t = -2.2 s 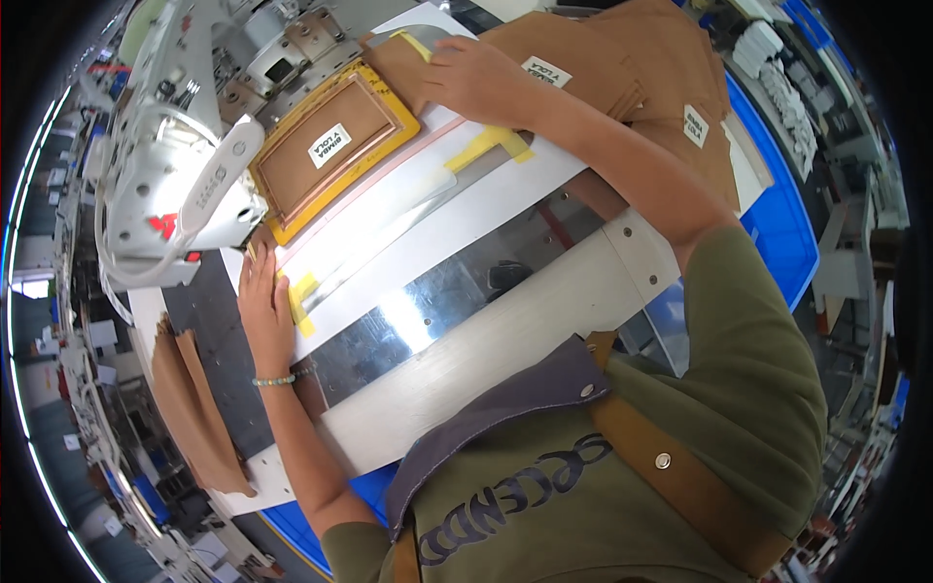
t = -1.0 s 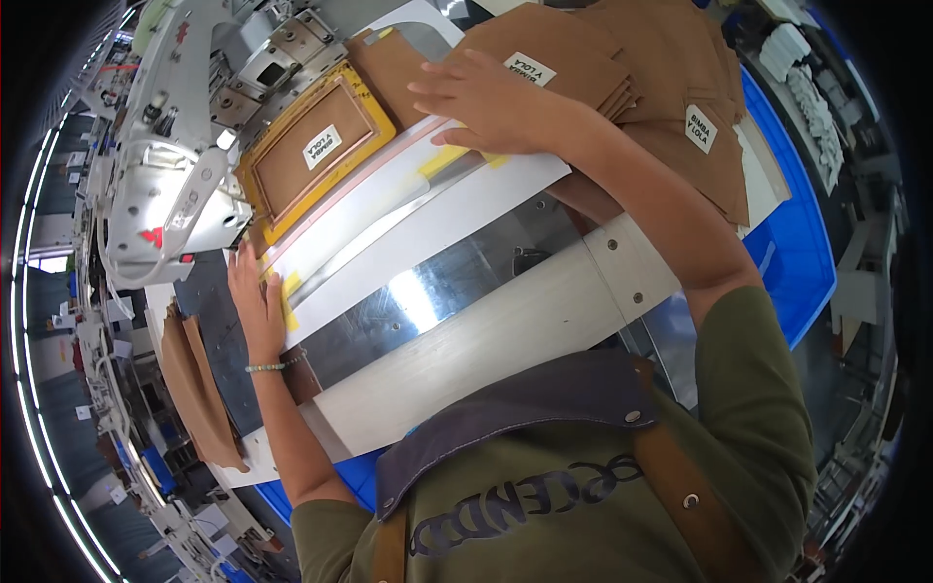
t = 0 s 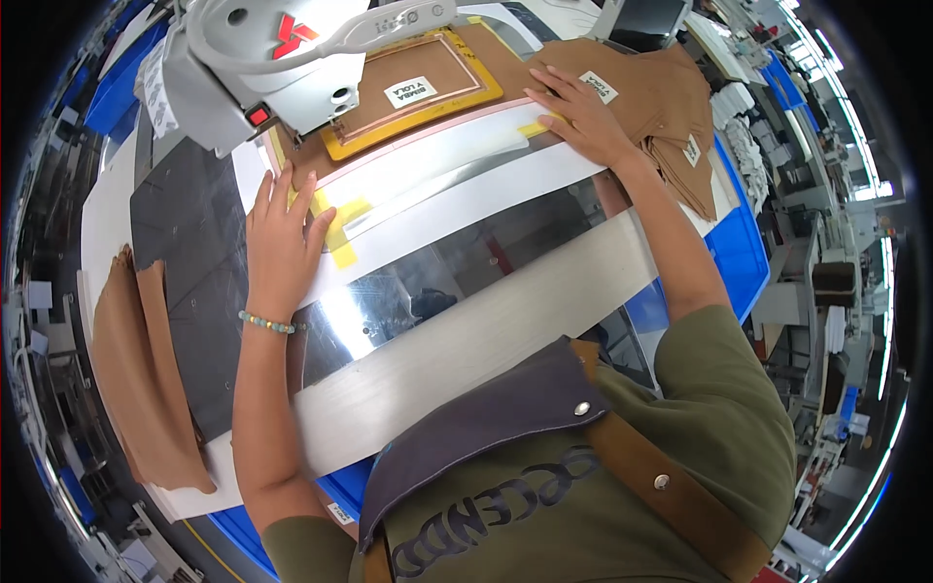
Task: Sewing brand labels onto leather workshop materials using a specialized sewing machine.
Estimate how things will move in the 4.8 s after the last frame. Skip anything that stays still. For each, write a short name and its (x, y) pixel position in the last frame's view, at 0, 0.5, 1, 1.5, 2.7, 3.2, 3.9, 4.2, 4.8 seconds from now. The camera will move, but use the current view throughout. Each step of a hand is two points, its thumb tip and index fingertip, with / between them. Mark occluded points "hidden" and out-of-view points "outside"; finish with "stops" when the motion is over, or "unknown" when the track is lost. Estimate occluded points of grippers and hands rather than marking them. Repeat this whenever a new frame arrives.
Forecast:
brown leather panel with white brand label: (410, 92) (409, 91) (410, 90) (411, 88) (424, 71) (408, 80) (410, 85) stops
left hand: (323, 214)/(307, 179) (315, 219)/(301, 181) (308, 216)/(293, 177) (306, 223)/(294, 186) (428, 115)/(431, 90) (443, 129)/(441, 98) (410, 205)/(412, 168) (319, 226)/(301, 192) (313, 228)/(294, 194)
right hand: (539, 119)/(528, 91) (543, 108)/(547, 75) (534, 126)/(526, 91) (535, 131)/(525, 93) (526, 107)/(521, 75) (467, 85)/(454, 81) (577, 76)/(560, 53) (513, 100)/(494, 75) (513, 103)/(494, 76)

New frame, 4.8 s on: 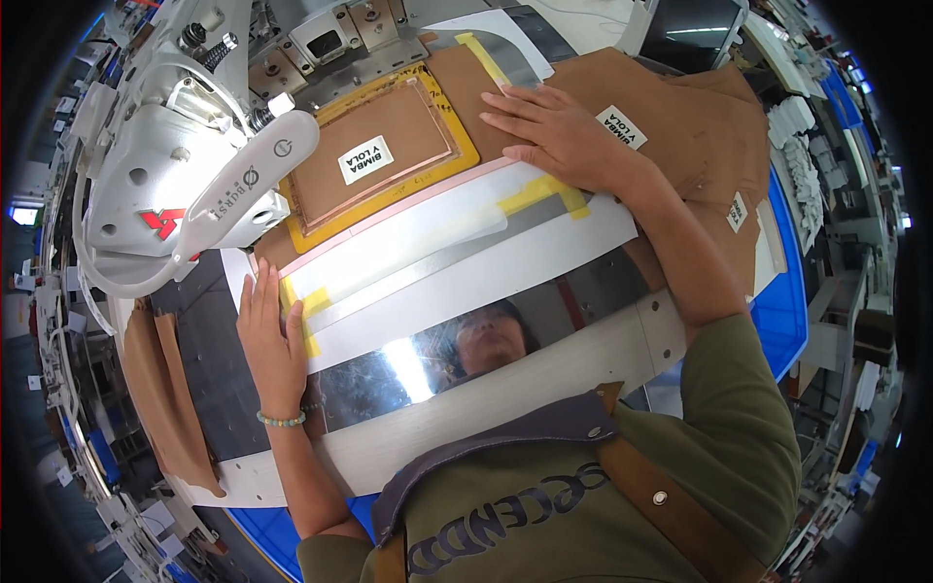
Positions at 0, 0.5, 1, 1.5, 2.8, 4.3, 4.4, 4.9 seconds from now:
left hand: (293, 303)/(273, 269) (343, 267)/(343, 227) (278, 305)/(266, 273) (279, 306)/(269, 273) (416, 198)/(412, 151) (500, 321)/(529, 285) (548, 416)/(574, 379) (552, 476)/(555, 430)
right hand: (509, 150)/(488, 114) (507, 149)/(485, 109) (476, 106)/(450, 78) (466, 109)/(447, 78) (485, 129)/(461, 98) (670, 282)/(655, 258) (649, 379)/(630, 367) (575, 414)/(567, 395)

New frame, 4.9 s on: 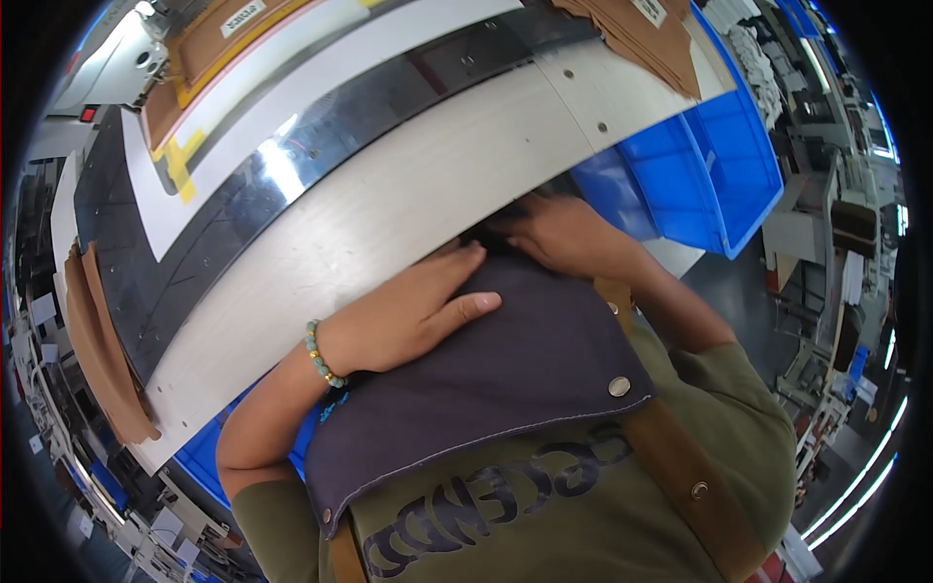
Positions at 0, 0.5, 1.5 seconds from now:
left hand: (483, 300)/(482, 251) (498, 298)/(474, 276) (430, 345)/(439, 293)

